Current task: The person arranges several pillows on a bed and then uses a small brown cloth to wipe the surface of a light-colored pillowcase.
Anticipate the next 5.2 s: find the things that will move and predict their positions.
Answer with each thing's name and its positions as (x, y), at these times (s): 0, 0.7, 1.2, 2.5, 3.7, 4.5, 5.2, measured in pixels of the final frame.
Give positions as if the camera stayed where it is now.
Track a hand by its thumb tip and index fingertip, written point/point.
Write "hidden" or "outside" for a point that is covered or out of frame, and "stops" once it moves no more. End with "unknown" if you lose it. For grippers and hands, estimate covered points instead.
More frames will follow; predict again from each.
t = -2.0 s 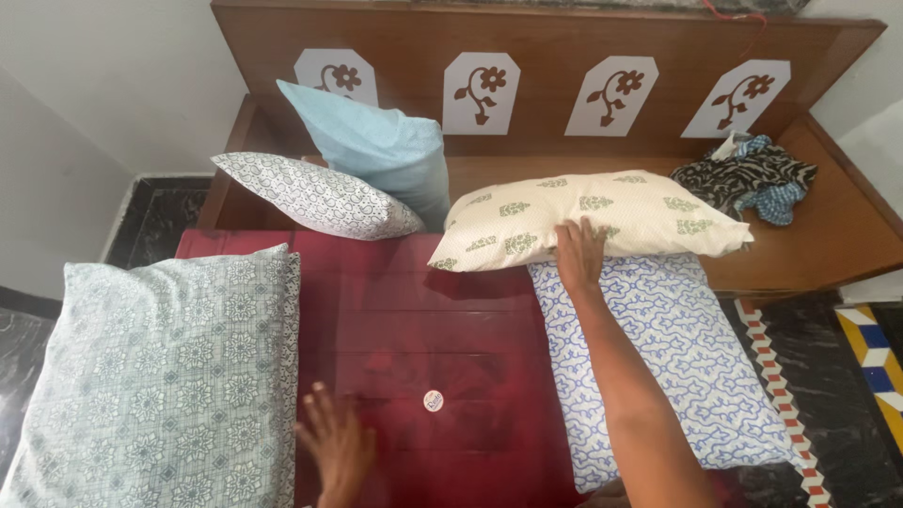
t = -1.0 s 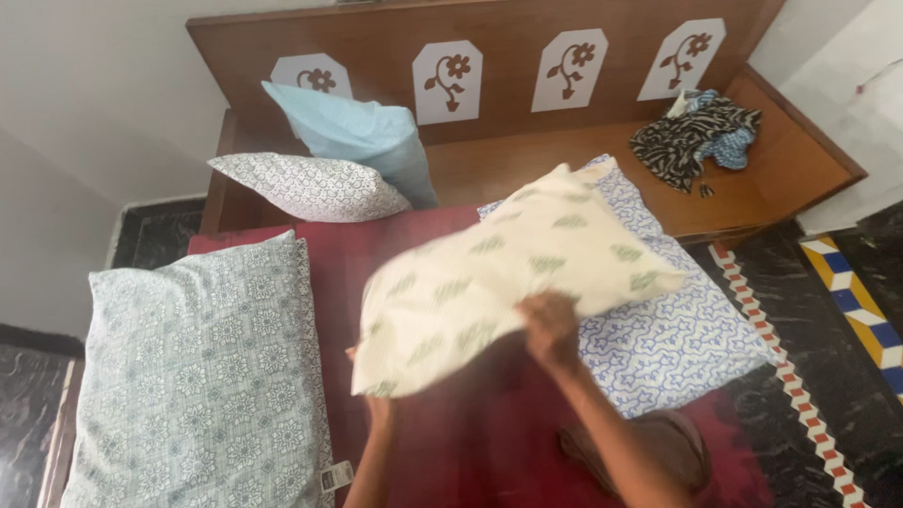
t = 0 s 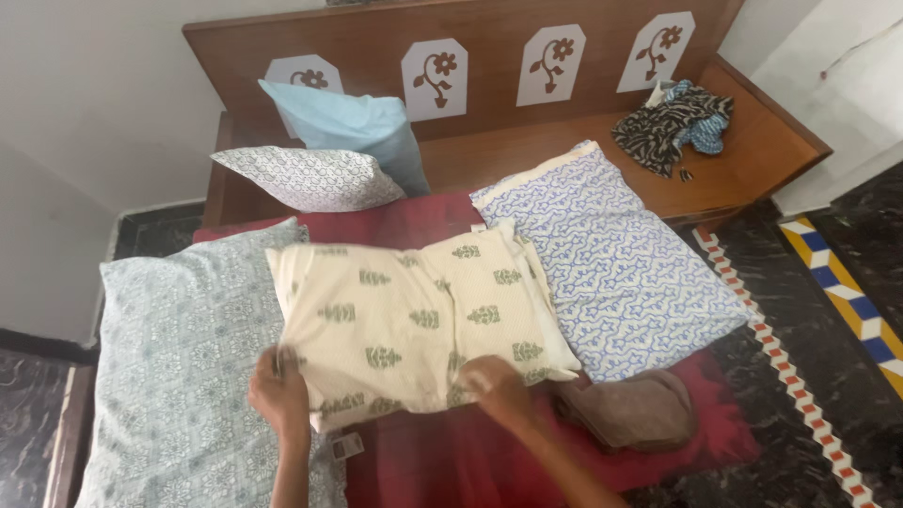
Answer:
cream pillowcase with green motifs: (419, 322) (414, 324) (409, 333) (427, 295) (417, 319) (397, 339) (404, 340)
plain white pillow: hidden hidden (543, 363) (589, 243) (529, 297) (526, 358) (533, 360)
left hand: (283, 352)/(283, 350) (293, 321)/(291, 325) (284, 322)/(283, 328) (260, 302)/(250, 315) (514, 359)/(507, 365) (520, 276)/(514, 270) (495, 251)/(490, 260)
right hand: (469, 380)/(466, 370) (526, 300)/(536, 295) (515, 315)/(525, 302) (614, 216)/(628, 218) (547, 262)/(559, 268) (538, 330)/(551, 330) (525, 319)/(533, 294)

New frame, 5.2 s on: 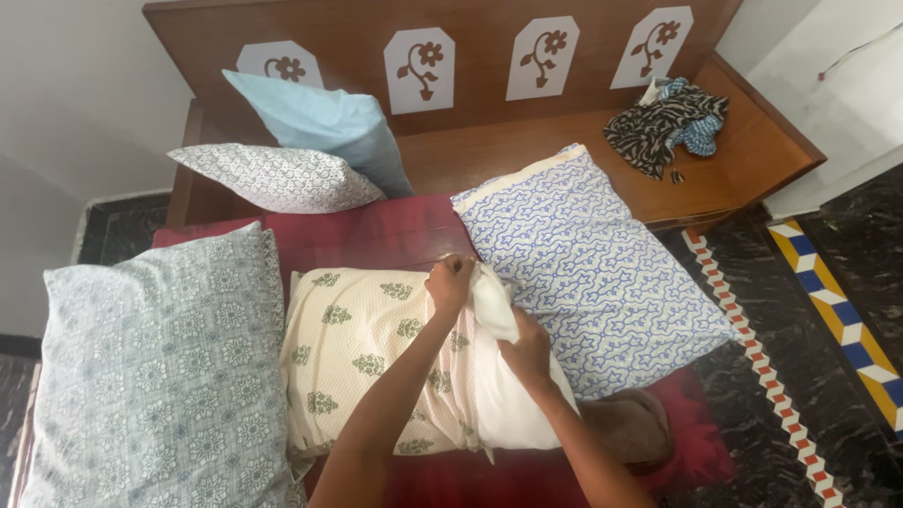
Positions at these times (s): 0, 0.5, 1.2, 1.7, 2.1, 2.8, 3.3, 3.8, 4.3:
cream pillowcase with green motifs: (370, 356) (416, 353) (439, 327) (465, 307) (465, 305) (481, 303) (474, 303) (472, 304) (454, 314)
plain white pillow: (505, 381) (536, 358) (575, 316) (625, 279) (597, 241) (542, 181) (538, 185) (534, 201) (527, 203)
left hand: (471, 258)/(466, 268) (390, 269)/(383, 268) (335, 293)/(333, 296) (334, 303)/(337, 308) (349, 329)/(355, 338) (395, 351)/(377, 341) (364, 346)/(366, 339) (426, 376)/(398, 316) (439, 430)/(445, 417)
right hand: (499, 336)/(508, 309) (555, 325)/(558, 314) (596, 280)/(604, 286) (681, 223)/(683, 226) (647, 196)/(644, 179) (520, 349)/(551, 329) (497, 406)/(533, 371) (500, 383)/(492, 376) (452, 427)/(445, 420)

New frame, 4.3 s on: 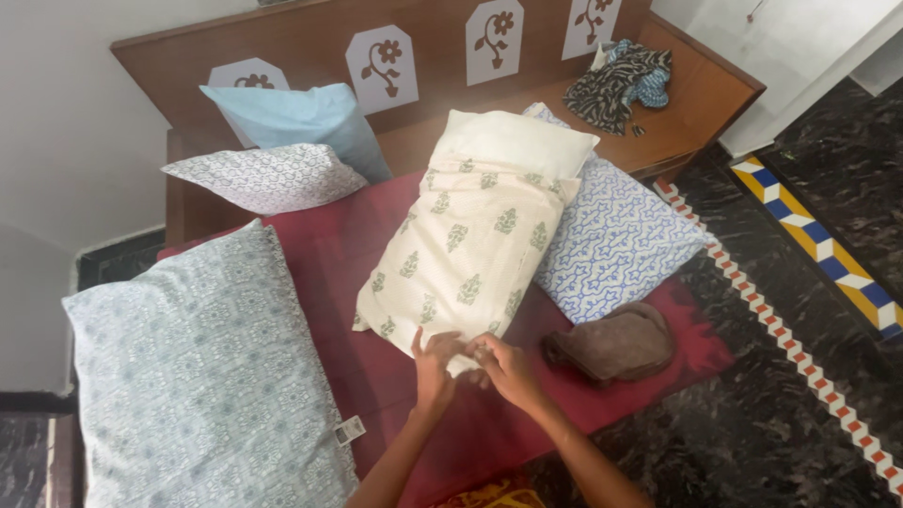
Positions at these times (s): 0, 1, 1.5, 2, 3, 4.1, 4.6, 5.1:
cream pillowcase with green motifs: (463, 257) (480, 257) (496, 280) (496, 288) (506, 281) (491, 283) (511, 292) (471, 327)
plain white pillow: (511, 144) (521, 140) (561, 128) (580, 137) (571, 153) (577, 84) (553, 90) (604, 51)
left hand: (466, 364)/(469, 350) (466, 375)/(469, 370) (450, 417)/(443, 413) (417, 401)/(398, 394) (467, 334)/(462, 337) (417, 374)/(415, 376) (479, 252)/(428, 240) (409, 362)/(394, 358)
right hand: (478, 351)/(470, 348) (550, 174)/(564, 166) (604, 63)/(615, 58) (629, 60)/(635, 50) (607, 169)/(609, 175) (619, 54)/(629, 43) (588, 81)/(594, 67) (676, 33)/(688, 25)

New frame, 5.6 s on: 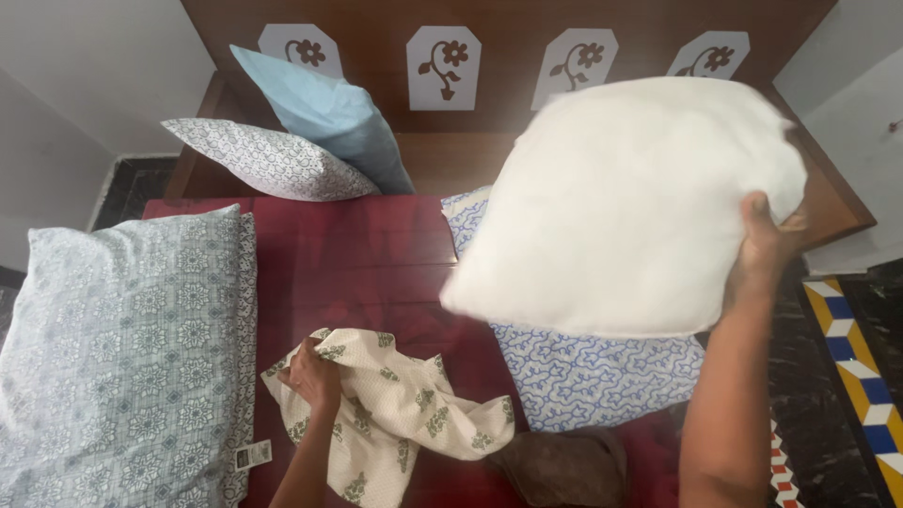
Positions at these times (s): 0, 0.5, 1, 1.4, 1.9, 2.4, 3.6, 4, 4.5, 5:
plain white pillow: (632, 212) (564, 292) (558, 286) (528, 251) (525, 236) (525, 233) (524, 200) (519, 204) (522, 187) (521, 176)
white pillow with blue pattern: (593, 370) (593, 370) (593, 370) (593, 370) (593, 370) (613, 342) (559, 294) (557, 295) (561, 265) (561, 238)
left hand: (315, 364)/(318, 345) (337, 377)/(314, 351) (349, 383)/(326, 355) (363, 377)/(338, 347) (388, 376)/(360, 349) (419, 417)/(395, 375) (408, 401)/(383, 370) (376, 392)/(353, 366) (374, 398)/(360, 371) (371, 406)/(358, 377)
right hand: (736, 205)/(760, 187) (645, 322)/(685, 313) (624, 348)/(668, 369) (576, 314)/(619, 345) (542, 328)/(604, 313) (512, 367)/(512, 313) (497, 305)/(505, 243) (498, 278)/(515, 222) (507, 251)/(519, 202) (508, 247)/(517, 193)

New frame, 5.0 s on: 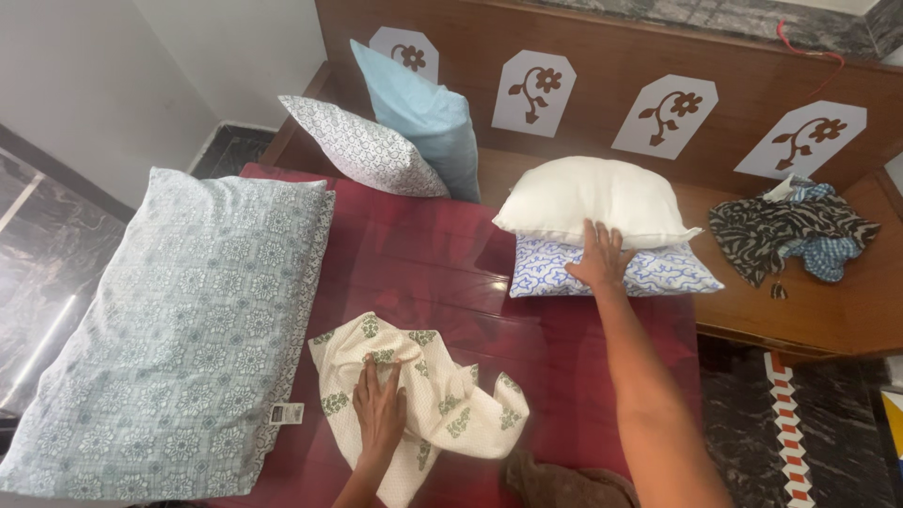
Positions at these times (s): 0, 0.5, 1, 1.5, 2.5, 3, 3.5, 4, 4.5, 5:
cream pillowcase with green motifs: (416, 395) (416, 395) (416, 395) (416, 395) (416, 395) (416, 395) (416, 395) (381, 408) (465, 367) (471, 377)
plain white pillow: (595, 203) (592, 203) (590, 197) (541, 175) (531, 164) (534, 162) (522, 173) stops
white pillow with blue pattern: (628, 272) (625, 268) (616, 262) (535, 220) (539, 202) (543, 205) (540, 215) stops
left hand: (399, 392)/(394, 361) (445, 363)/(435, 338) (524, 271)/(525, 278) (453, 201)/(443, 207) (497, 225)/(487, 195) (501, 236)/(490, 193) (453, 284)/(439, 254) (353, 346)/(338, 329) (377, 421)/(380, 398) (406, 427)/(398, 398)
right hand: (566, 271)/(588, 220) (557, 276)/(577, 222) (580, 232)/(578, 230) (523, 198)/(524, 193) (516, 182)/(536, 174) (517, 179)/(537, 164) (472, 306)/(473, 293) (452, 394)/(466, 384) (529, 381)/(548, 367) (489, 419)/(492, 427)

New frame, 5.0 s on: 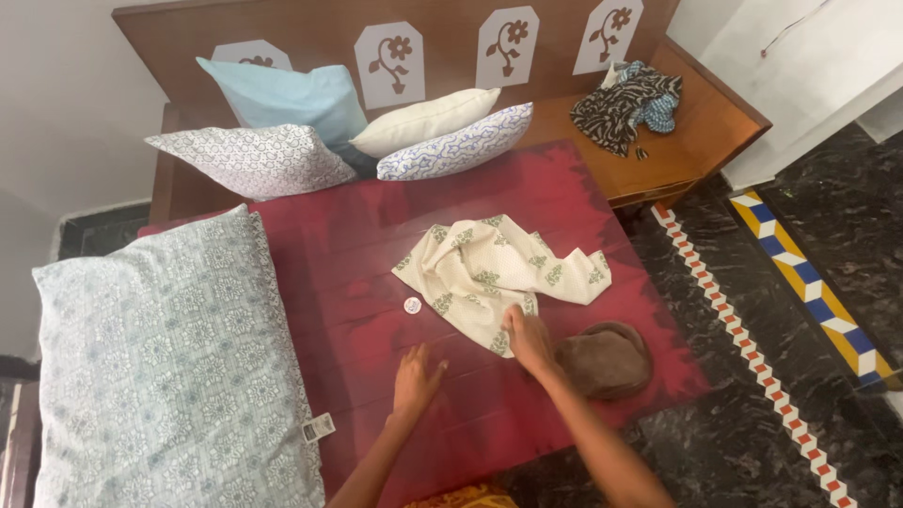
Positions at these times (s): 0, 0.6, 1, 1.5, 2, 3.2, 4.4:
cream pillowcase with green motifs: (487, 275) (513, 270) (486, 276) (497, 279) (496, 258) (489, 283) (492, 263)
small brown cloth: (602, 361) (602, 361) (602, 361) (602, 361) (602, 361) (602, 361) (466, 328)
left hand: (445, 360)/(427, 342) (500, 353)/(489, 321) (469, 324)/(461, 323) (344, 285)/(343, 280) (325, 267)/(327, 262) (390, 392)/(378, 396) (439, 408)/(382, 359)
right hand: (507, 318)/(511, 323) (517, 335)/(516, 328) (499, 306)/(500, 297) (595, 241)/(596, 236) (606, 201)/(610, 193) (642, 280)/(635, 279) (445, 358)/(450, 302)

